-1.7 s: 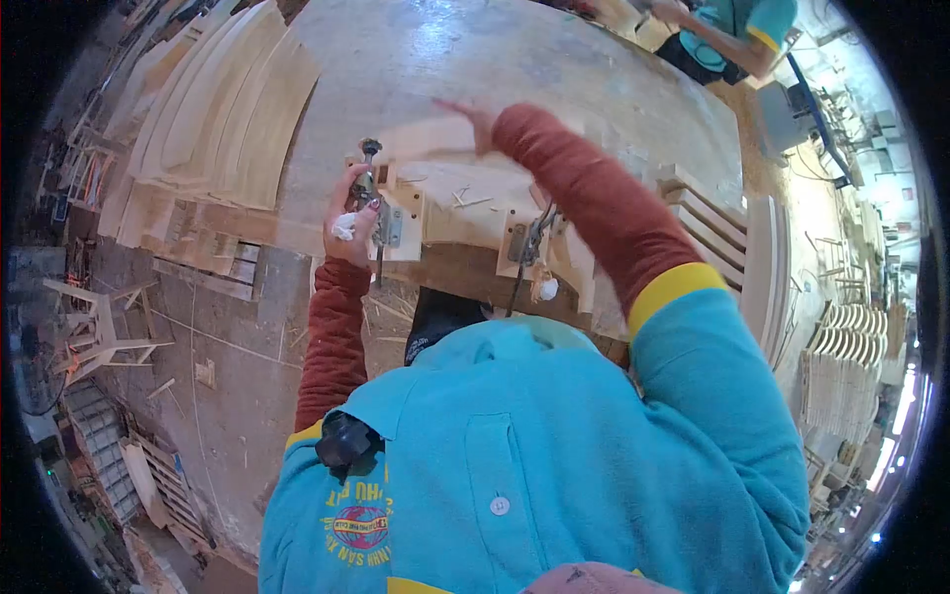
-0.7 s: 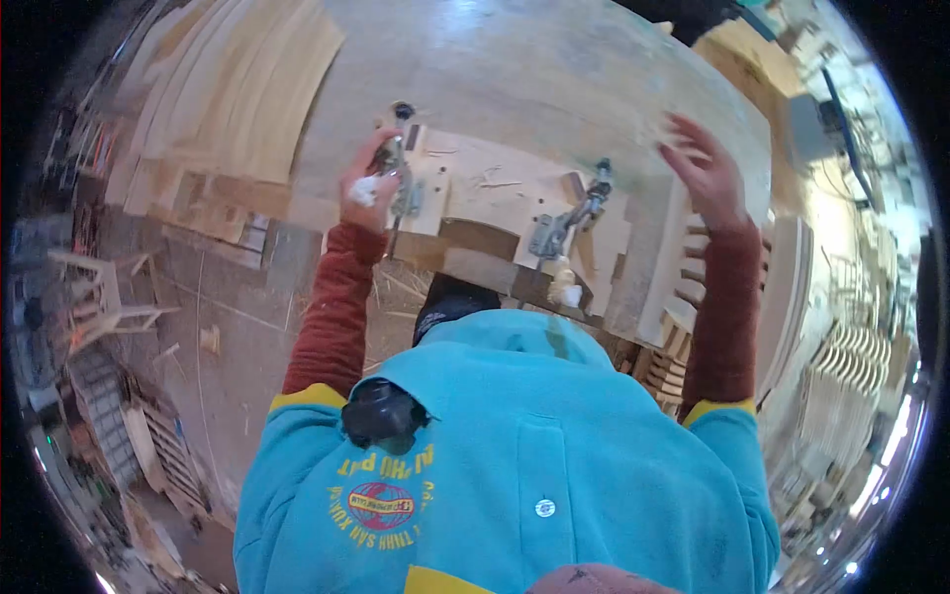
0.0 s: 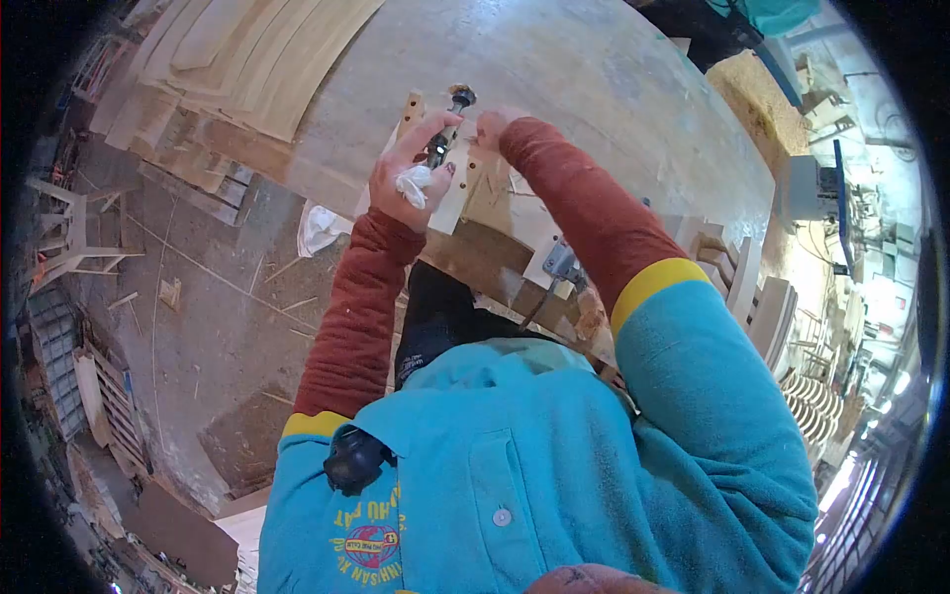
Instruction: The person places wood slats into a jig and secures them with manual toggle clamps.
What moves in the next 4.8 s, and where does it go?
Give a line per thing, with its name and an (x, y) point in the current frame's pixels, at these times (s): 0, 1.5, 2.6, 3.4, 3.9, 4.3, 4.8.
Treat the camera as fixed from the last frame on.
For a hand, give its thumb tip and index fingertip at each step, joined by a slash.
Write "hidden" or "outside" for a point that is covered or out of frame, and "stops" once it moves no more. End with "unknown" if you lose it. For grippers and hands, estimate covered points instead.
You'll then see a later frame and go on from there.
curved wood slat: (769, 357) (769, 357) (744, 329) (570, 107) (514, 145) stops
left hand: (445, 168)/(452, 122) (440, 165)/(447, 115) (429, 163)/(442, 114) (440, 175)/(452, 122) (447, 178)/(453, 116) (462, 192)/(458, 114) (407, 187)/(432, 207)
right hand: (480, 143)/(484, 136) (658, 266)/(649, 253) (738, 337)/(749, 335) (590, 139)/(593, 84) (547, 155)/(538, 128) (541, 153)/(535, 128) (535, 157)/(533, 130)

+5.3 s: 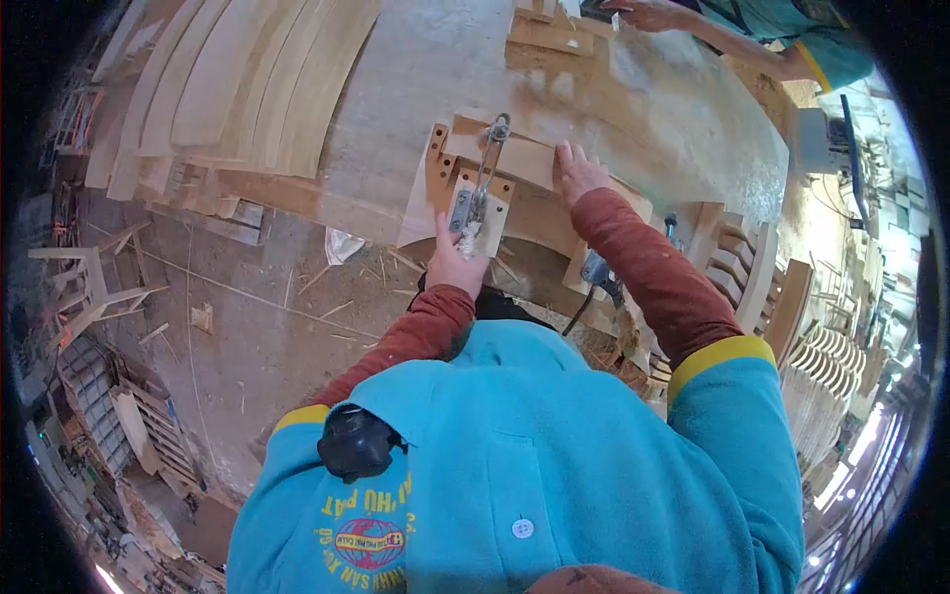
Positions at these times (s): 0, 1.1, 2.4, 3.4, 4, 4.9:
wooden jig with two white-wrapped toggle clamps: (537, 215) (537, 215) (603, 170) (732, 66) stops
wooden jig with one black-handled and one white-wrapped clamp: (557, 30) (557, 30) (557, 30) (507, 54) (472, 196) (572, 227)
curved wood slat: (540, 163) (616, 190) (589, 129) (730, 77) stops
curved wood slat: hidden outside outside (492, 19) (457, 154) (617, 198)
left hand: (476, 256)/(440, 213) (578, 198)/(598, 157) (503, 59)/(513, 34) (538, 126)/(521, 101) (446, 317)/(362, 244) (556, 192)/(580, 151)
right hand: (566, 173)/(563, 147) (607, 321)/(627, 305) (681, 175)/(707, 152) (668, 221)/(692, 181) (587, 240)/(599, 245) (650, 328)/(653, 335)

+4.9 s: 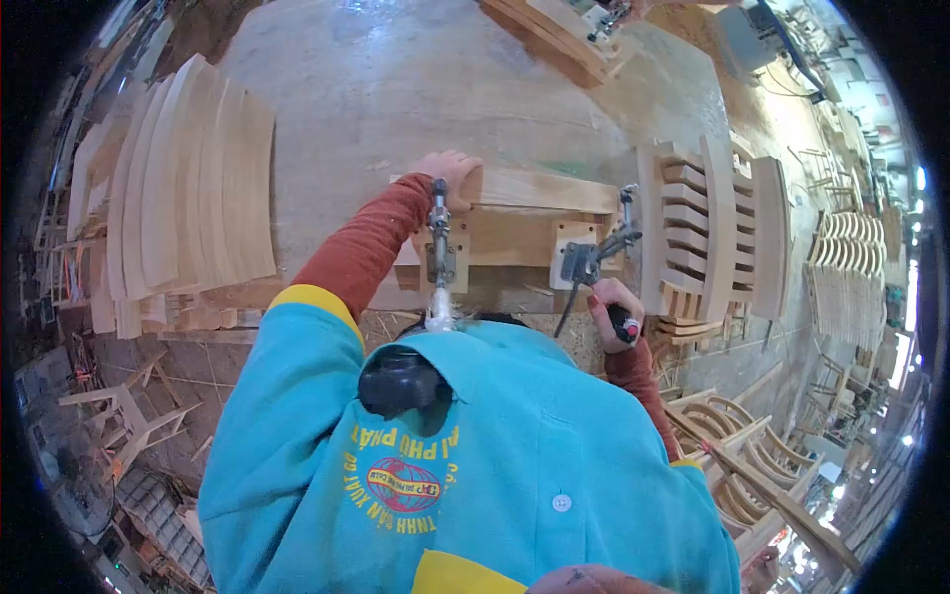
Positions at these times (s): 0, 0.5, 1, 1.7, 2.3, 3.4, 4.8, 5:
wooden jig with one black-handled and one white-wrapped clamp: (515, 238) (515, 238) (515, 238) (515, 238) (515, 238) (515, 238) (505, 192) (503, 190)
curved wood slat: (720, 227) (720, 227) (724, 206) (730, 162) (475, 61) (522, 197) (516, 146) (518, 146)
curved wood slat: (527, 189) (294, 161) (285, 176) (302, 180) stops
left hand: (469, 209)/(477, 162) (313, 206)/(280, 200) (289, 220)/(280, 207) (524, 120)/(526, 87) (462, 53)/(462, 41) (515, 179)/(520, 175) (412, 233)/(417, 223) (412, 222)/(426, 210)
right hand: (594, 299)/(601, 305) (594, 297)/(600, 306) (634, 316)/(631, 282) (724, 249)/(768, 229) (617, 319)/(617, 303) (623, 325)/(629, 301) (545, 257)/(546, 263) (544, 259)/(546, 262)

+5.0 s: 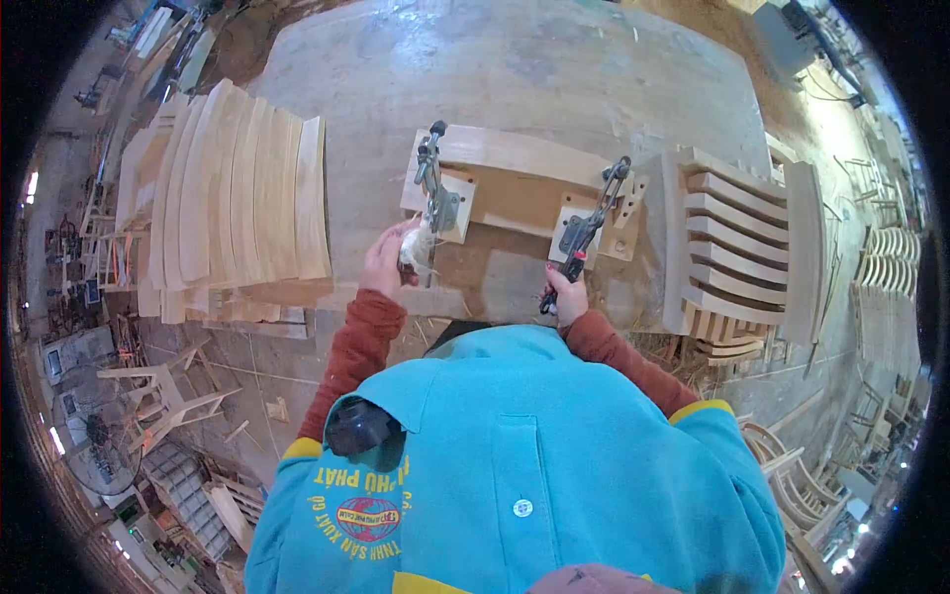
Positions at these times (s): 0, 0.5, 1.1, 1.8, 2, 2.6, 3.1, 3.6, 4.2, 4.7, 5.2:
wooden jig with one black-handled and one white-wrapped clamp: (517, 198) (516, 197) (519, 200) (519, 190) (525, 192) (523, 192) (525, 189) (554, 97) (689, 95) (705, 90) (705, 90)
curved wood slat: (522, 153) (531, 151) (539, 151) (536, 145) (547, 149) (549, 154) (542, 145) (557, 56) (685, 57) (703, 53) (703, 53)
left hand: (398, 229)/(414, 217) (423, 248)/(419, 231) (445, 237)/(427, 229) (447, 218)/(435, 214) (445, 220)/(435, 214) (442, 218)/(437, 219) (442, 210)/(415, 187) (476, 111)/(462, 103) (651, 73)/(636, 73) (577, 206)/(573, 169) unknown
right hand: (548, 267)/(552, 271) (546, 270)/(550, 277) (543, 280)/(557, 270) (552, 260)/(558, 256) (582, 259)/(579, 251) (630, 268)/(635, 249) (617, 287)/(616, 279) (643, 356)/(641, 355) (603, 423)/(602, 415) (622, 385)/(620, 377) (625, 361)/(622, 352)

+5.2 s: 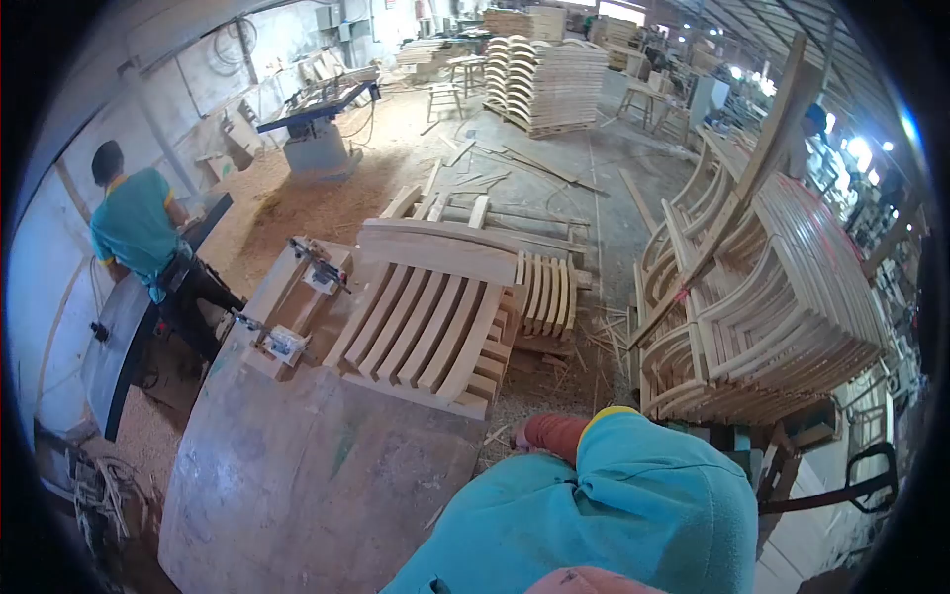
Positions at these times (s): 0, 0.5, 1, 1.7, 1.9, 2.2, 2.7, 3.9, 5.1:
right hand: (519, 450)/(512, 450) (507, 458)/(506, 452) (511, 459)/(511, 453) (519, 457)/(520, 451) (521, 456)/(523, 451) (525, 457)/(527, 452) (534, 458)/(537, 454) (492, 460)/(497, 455) (485, 459)/(490, 453)

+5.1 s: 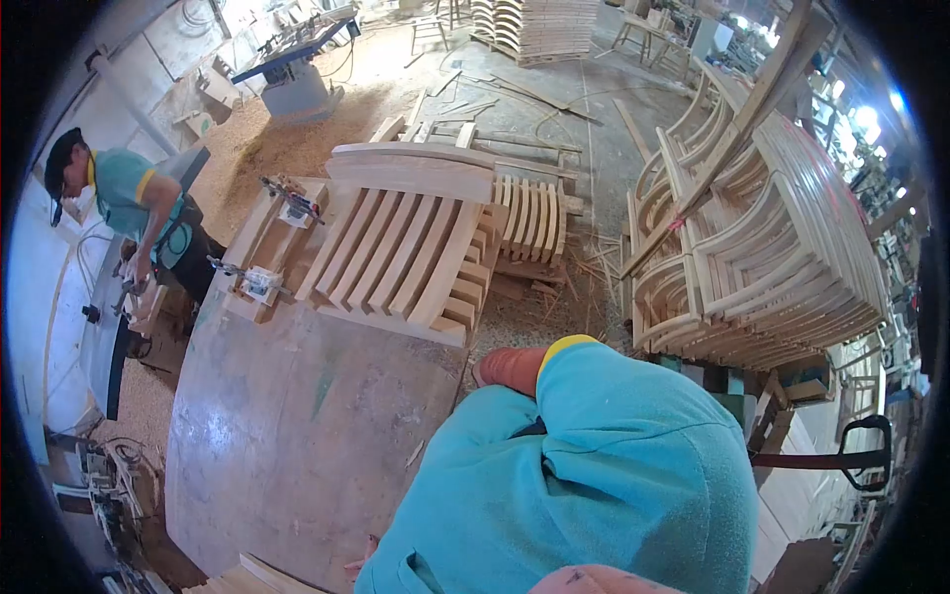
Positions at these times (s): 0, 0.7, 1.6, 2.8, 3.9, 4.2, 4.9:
wooden jig with two white-wrapped toggle clamps: (144, 297) (144, 297) (238, 455) (298, 524) (320, 493) (329, 487) (327, 482)
curved wood slat: hidden (224, 461) hidden (286, 506) (321, 439) (320, 436) (328, 433)
right hand: (467, 390)/(473, 384) (479, 395)/(486, 384) (410, 443)/(404, 437) (276, 465)/(280, 458) (322, 470)/(313, 454) (341, 541)/(329, 518) (289, 545)/(306, 553)

